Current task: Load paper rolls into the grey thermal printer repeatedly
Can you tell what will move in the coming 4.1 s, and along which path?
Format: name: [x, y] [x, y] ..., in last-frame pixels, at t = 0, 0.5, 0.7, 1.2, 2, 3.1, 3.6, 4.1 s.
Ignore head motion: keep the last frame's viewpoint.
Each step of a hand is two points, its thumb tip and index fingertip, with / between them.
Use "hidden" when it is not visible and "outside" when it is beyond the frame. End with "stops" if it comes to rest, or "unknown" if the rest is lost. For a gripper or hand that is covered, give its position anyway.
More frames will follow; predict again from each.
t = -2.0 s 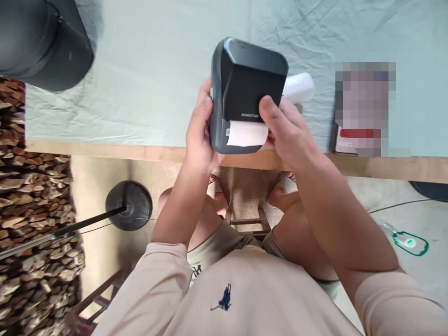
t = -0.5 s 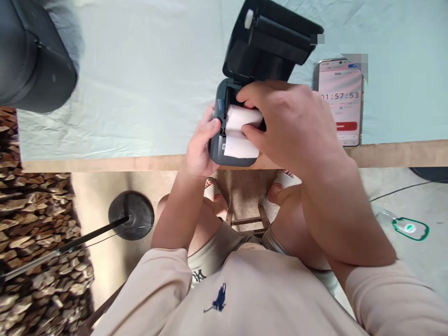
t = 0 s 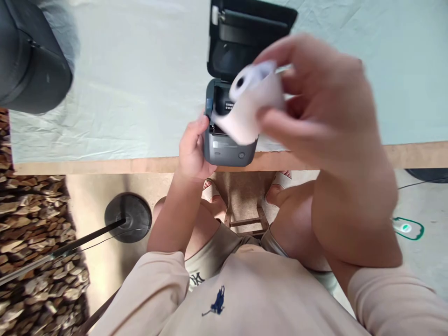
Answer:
grey thermal printer: [230, 117] [212, 110] [213, 110] [211, 109] [219, 111] [222, 108] [218, 111] [215, 114]
thick white paper roll: [253, 95] [323, 53] [311, 50] [309, 61] stops
thin white paper roll with wide black core: [268, 91] [268, 91] [268, 91] [265, 76] [259, 44] [223, 117] hidden hidden
left hand: [203, 113]/[222, 110] [183, 110]/[211, 93] [183, 110]/[209, 89] [181, 110]/[206, 90] [188, 107]/[216, 92] [219, 129]/[219, 105] unknown
right hand: [275, 109]/[255, 75] [314, 70]/[323, 35] [302, 68]/[318, 32] [263, 101]/[249, 91] [274, 60]/[264, 52] [249, 58]/[248, 9] unknown

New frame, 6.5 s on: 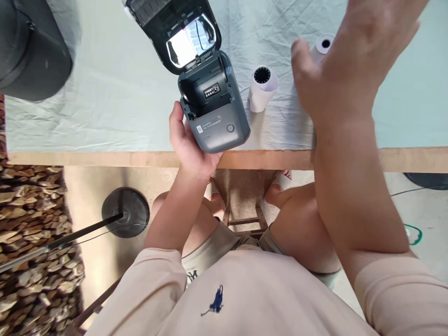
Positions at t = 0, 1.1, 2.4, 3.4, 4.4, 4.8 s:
grey thermal printer: [212, 100] [225, 109] [219, 110] [237, 108] [224, 103] [223, 103]
thick white paper roll: [321, 50] [249, 67] hidden [239, 108] [327, 32] [290, 80]
left hand: [178, 101]/[210, 89] [201, 103]/[222, 95] [192, 112]/[213, 103] [204, 97]/[237, 92] [190, 97]/[225, 91] [187, 97]/[221, 92]

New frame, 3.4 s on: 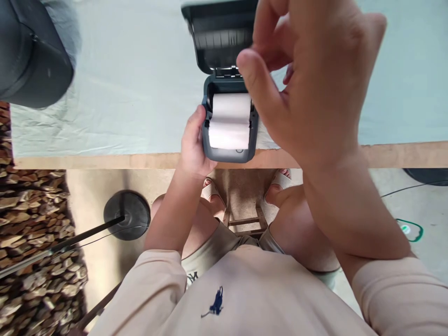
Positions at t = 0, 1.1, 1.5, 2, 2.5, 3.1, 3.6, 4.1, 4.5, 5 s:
grey thermal printer: [230, 110] [218, 105] [216, 106] [212, 107] [221, 114] [220, 108] [211, 116] [214, 116] [228, 110] [227, 118]
thick white paper roll: [230, 110] [310, 37] [278, 82] [278, 82] [278, 82] [278, 82] [278, 82] [278, 82] [227, 112] hidden
thin white paper roll with wide black core: [252, 90] [252, 90] [252, 90] [271, 20] [222, 104] [222, 117] [217, 135] [212, 148] [219, 131] [234, 93]
left hand: [197, 100]/[229, 94] [185, 101]/[217, 94] [182, 101]/[213, 95] [181, 105]/[214, 95] [196, 105]/[215, 98] [228, 138]/[217, 103] [190, 113]/[212, 112] [196, 112]/[216, 109] [201, 103]/[228, 96] [198, 107]/[221, 100]
right hand: [263, 58]/[246, 41] [297, 64]/[299, 35] [269, 90]/[261, 42] [278, 46]/outside [231, 99]/[223, 98] [260, 46]/outside [214, 120]/[208, 73] [229, 135]/[204, 59] [247, 80]/[243, 59] [261, 98]/[243, 64]

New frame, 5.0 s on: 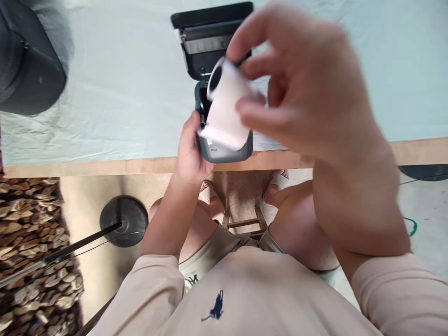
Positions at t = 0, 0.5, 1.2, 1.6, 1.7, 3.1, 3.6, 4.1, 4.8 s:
grey thermal printer: [223, 121] [203, 107] [202, 108] [205, 109] [206, 109] [219, 114] [210, 117] [217, 117] [225, 116]
thick white paper roll: hidden hidden [283, 70] [281, 59] [285, 50] hidden hidden [220, 118] [225, 123]
thin white paper roll with wide black core: [227, 98] [272, 51] [240, 100] stops
left hand: [194, 111]/[216, 104] [172, 108]/[201, 103] [172, 109]/[202, 99] [174, 109]/[204, 99] [175, 109]/[205, 99] [218, 139]/[212, 111] [175, 109]/[214, 99] [183, 108]/[214, 102] [199, 111]/[225, 107]
right hand: [254, 102]/[236, 70] [287, 47]/[269, 36] [260, 80]/[262, 36] [274, 74]/[282, 31] [274, 66]/[290, 14] [236, 63]/[231, 41] [218, 109]/[211, 77] [221, 92]/[232, 57] [243, 121]/[226, 92]

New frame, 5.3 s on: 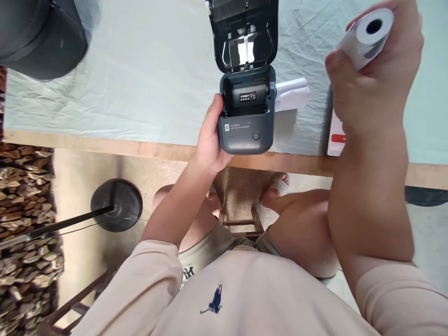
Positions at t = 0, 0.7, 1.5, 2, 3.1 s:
grey thermal printer: [246, 105] [246, 106] [254, 111] [249, 109] [249, 114]
thick white paper roll: [364, 39] [338, 62] stops
thin white paper roll with wide black core: [291, 94] [280, 104] [260, 100] [255, 110] hidden
left hand: [218, 92]/[247, 99] [218, 93]/[248, 95] [229, 97]/[249, 102] [235, 104]/[249, 103] [232, 109]/[243, 100]
right hand: [329, 70]/[342, 36] [292, 107]/[277, 99] [271, 99]/[281, 97] [272, 120]/[256, 121] [247, 114]/[260, 54]

